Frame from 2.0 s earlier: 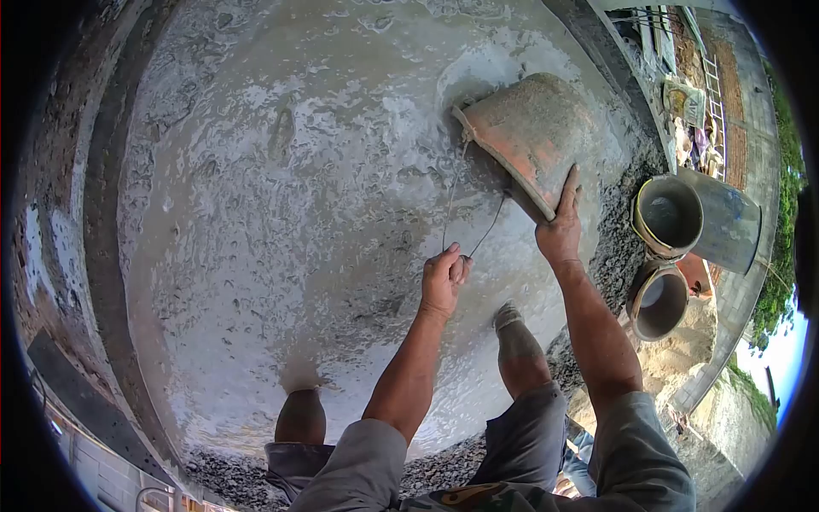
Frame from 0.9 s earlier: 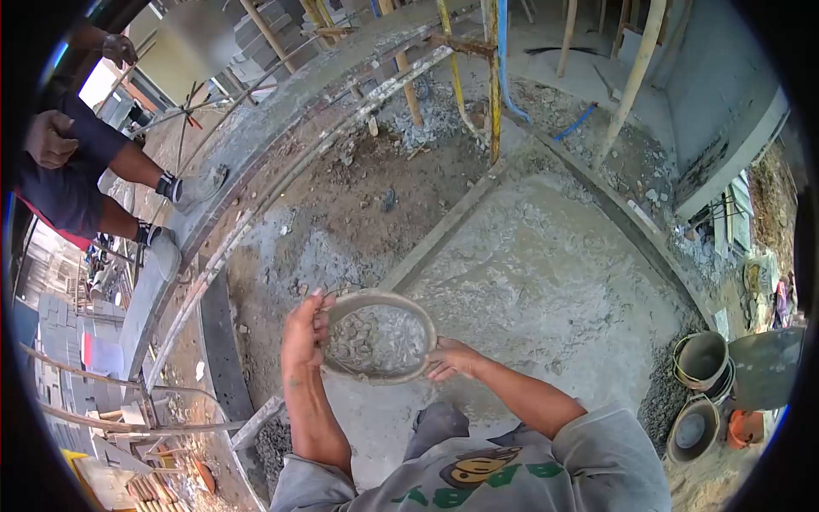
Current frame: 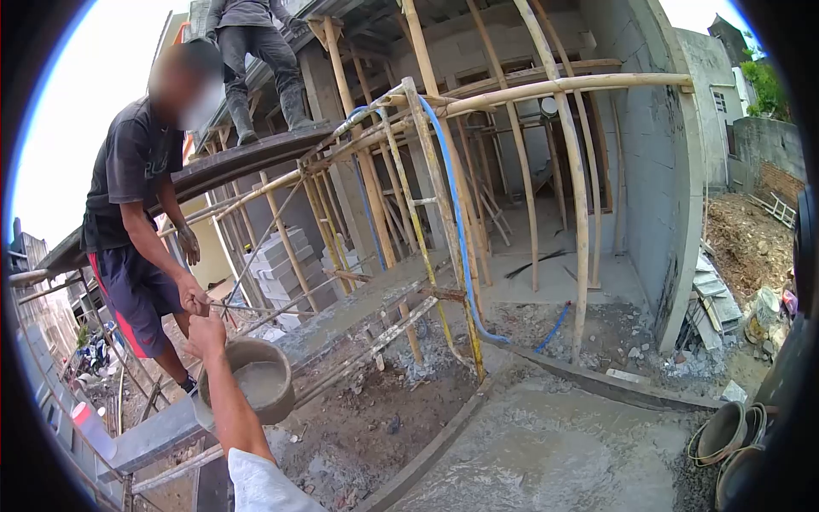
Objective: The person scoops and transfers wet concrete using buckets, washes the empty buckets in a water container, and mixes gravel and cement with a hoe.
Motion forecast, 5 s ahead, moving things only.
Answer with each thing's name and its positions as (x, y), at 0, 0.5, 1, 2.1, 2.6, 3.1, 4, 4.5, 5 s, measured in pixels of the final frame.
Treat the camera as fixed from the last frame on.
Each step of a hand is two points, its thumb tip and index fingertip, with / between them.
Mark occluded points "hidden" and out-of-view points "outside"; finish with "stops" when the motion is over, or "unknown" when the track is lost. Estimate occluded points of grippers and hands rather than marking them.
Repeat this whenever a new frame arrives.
cement-coated orange bucket with yellow handle: (722, 431) (722, 431) (723, 429) (560, 440) (475, 509) (364, 507) hidden hidden hidden
cement-coated orange bucket with yellow handle: hidden hidden hidden (709, 431) (709, 431) (709, 431) (709, 431) (711, 433) (708, 448)

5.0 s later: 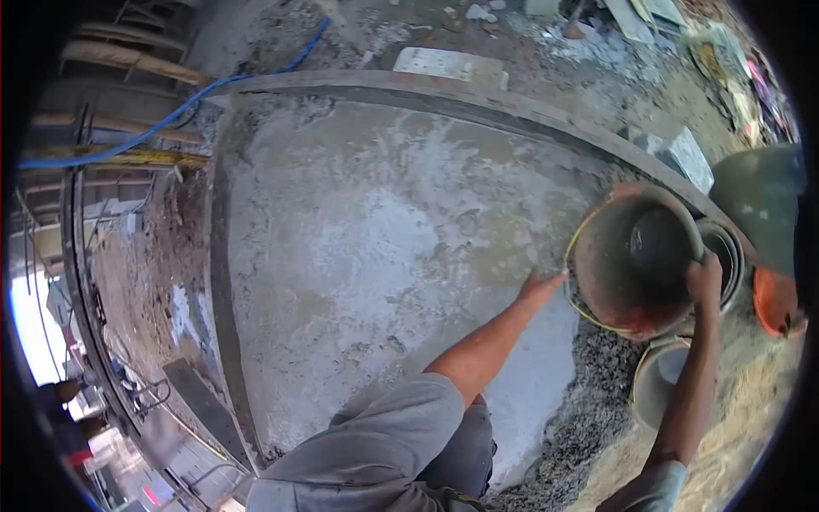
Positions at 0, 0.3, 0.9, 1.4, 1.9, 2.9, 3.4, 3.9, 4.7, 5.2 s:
cement-coated orange bucket with yellow handle: (636, 260) (524, 197) (366, 213) (325, 323) (251, 405) (101, 462) hidden hidden hidden hidden
cement-coated orange bucket with yellow handle: (663, 384) (663, 384) (663, 384) (663, 384) (663, 384) (663, 384) (663, 384) (670, 377) (466, 264) (356, 335)
left hand: (565, 271)/(548, 272) (418, 240)/(431, 249) (301, 304)/(310, 321) (274, 388)/(279, 399) (186, 433)/(192, 432) unknown
right hand: (692, 258)/(694, 250) (550, 230)/(562, 200) (325, 281)/(323, 240) (304, 362)/(300, 333) (253, 412)/(259, 408) outside (430, 475)/(447, 462) (665, 436)/(671, 443) (463, 331)/(476, 297) (363, 379)/(368, 358)

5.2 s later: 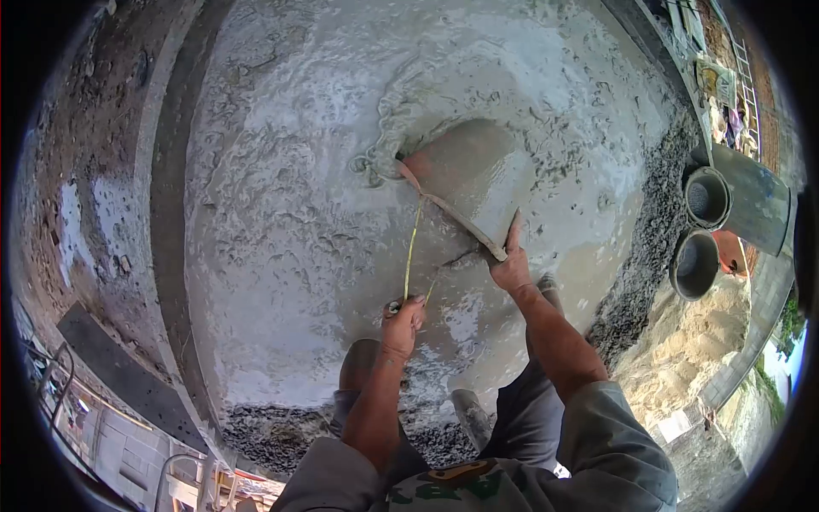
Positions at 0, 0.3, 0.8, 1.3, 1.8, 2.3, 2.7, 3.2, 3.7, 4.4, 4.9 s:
cement-coated orange bucket with yellow handle: (467, 183) (389, 246) outside hidden hidden hidden hidden hidden hidden hidden hidden
gray bucket with wire handle: (695, 265) (695, 265) (695, 265) (695, 265) (695, 265) (695, 265) (695, 265) (695, 265) (725, 262) (520, 24) (322, 149)
left hand: (419, 294)/(412, 315) (383, 334)/(385, 338) unknown
right hand: (493, 250)/(525, 211) (440, 292)/(440, 268) outside/(306, 496) unknown

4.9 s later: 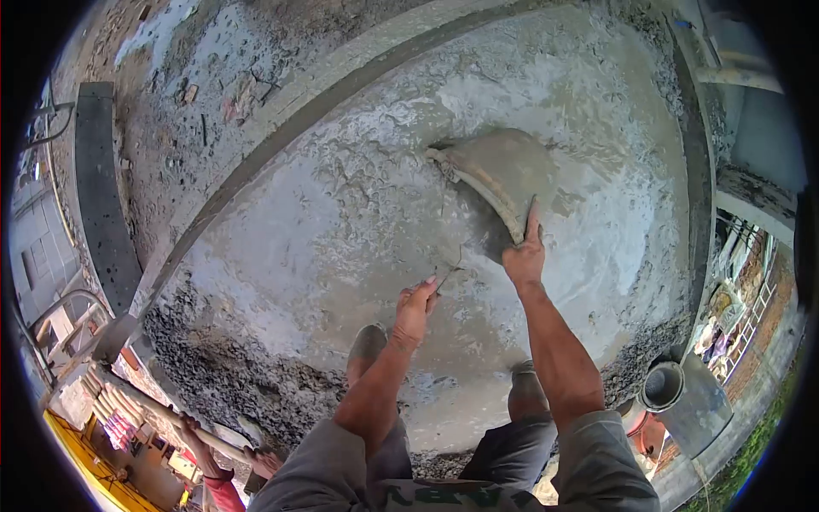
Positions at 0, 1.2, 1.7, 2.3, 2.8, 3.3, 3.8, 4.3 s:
gray bucket with wire handle: (662, 385) (662, 385) (662, 385) (662, 385) (662, 385) (668, 383) (594, 312) (602, 331)
right hand: (512, 246)/(538, 201) (598, 434)/(605, 429) (586, 473)/(583, 465) (574, 458)/(568, 451) (663, 406)/(666, 408) (690, 408)/(689, 408) (614, 363)/(603, 348) (615, 355)/(638, 343)

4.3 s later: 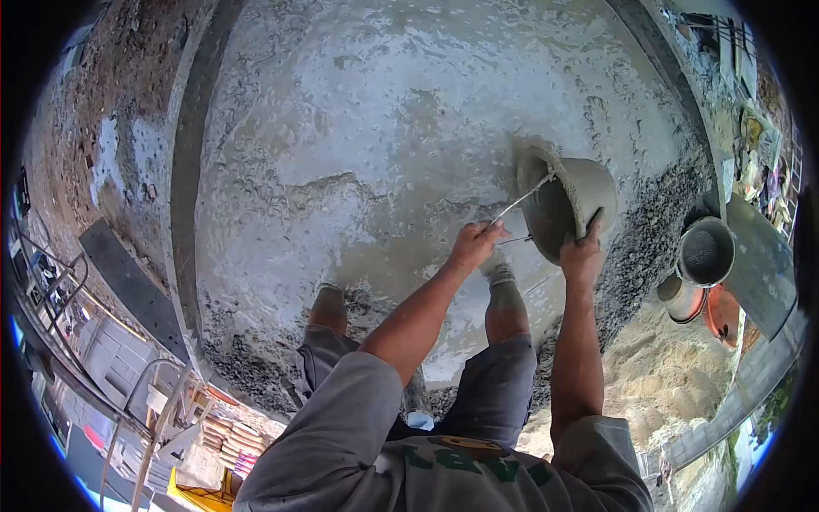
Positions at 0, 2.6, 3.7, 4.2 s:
cement-coated orange bucket with white wrapped handle: (705, 251) (705, 251) (723, 271) (663, 283)

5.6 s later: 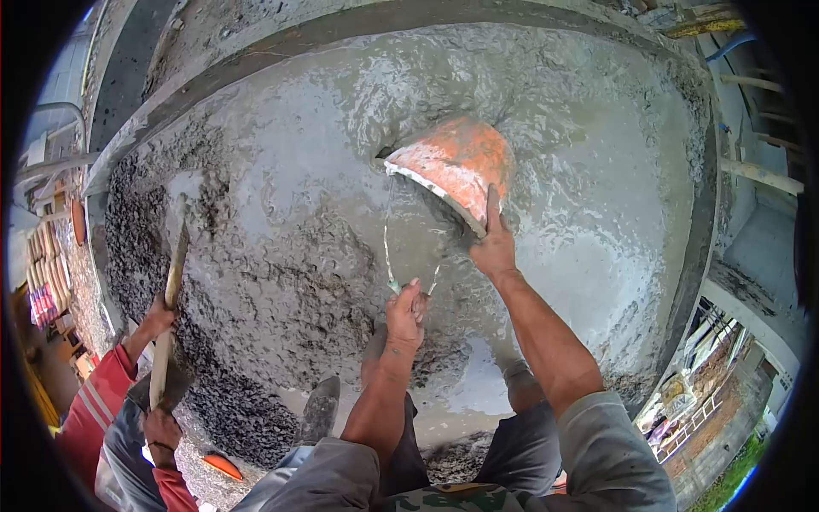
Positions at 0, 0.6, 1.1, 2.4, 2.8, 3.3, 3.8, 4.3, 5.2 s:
cement-coated orange bucket with white wrapped handle: (450, 173) (472, 251) (511, 395) hidden hidden hidden hidden hidden hidden
left hand: (416, 277)/(414, 299) (528, 281)/(490, 273) (99, 351)/(142, 319) unknown
right hand: (488, 238)/(500, 187) (530, 266)/(495, 270) (581, 240)/(571, 245) unknown

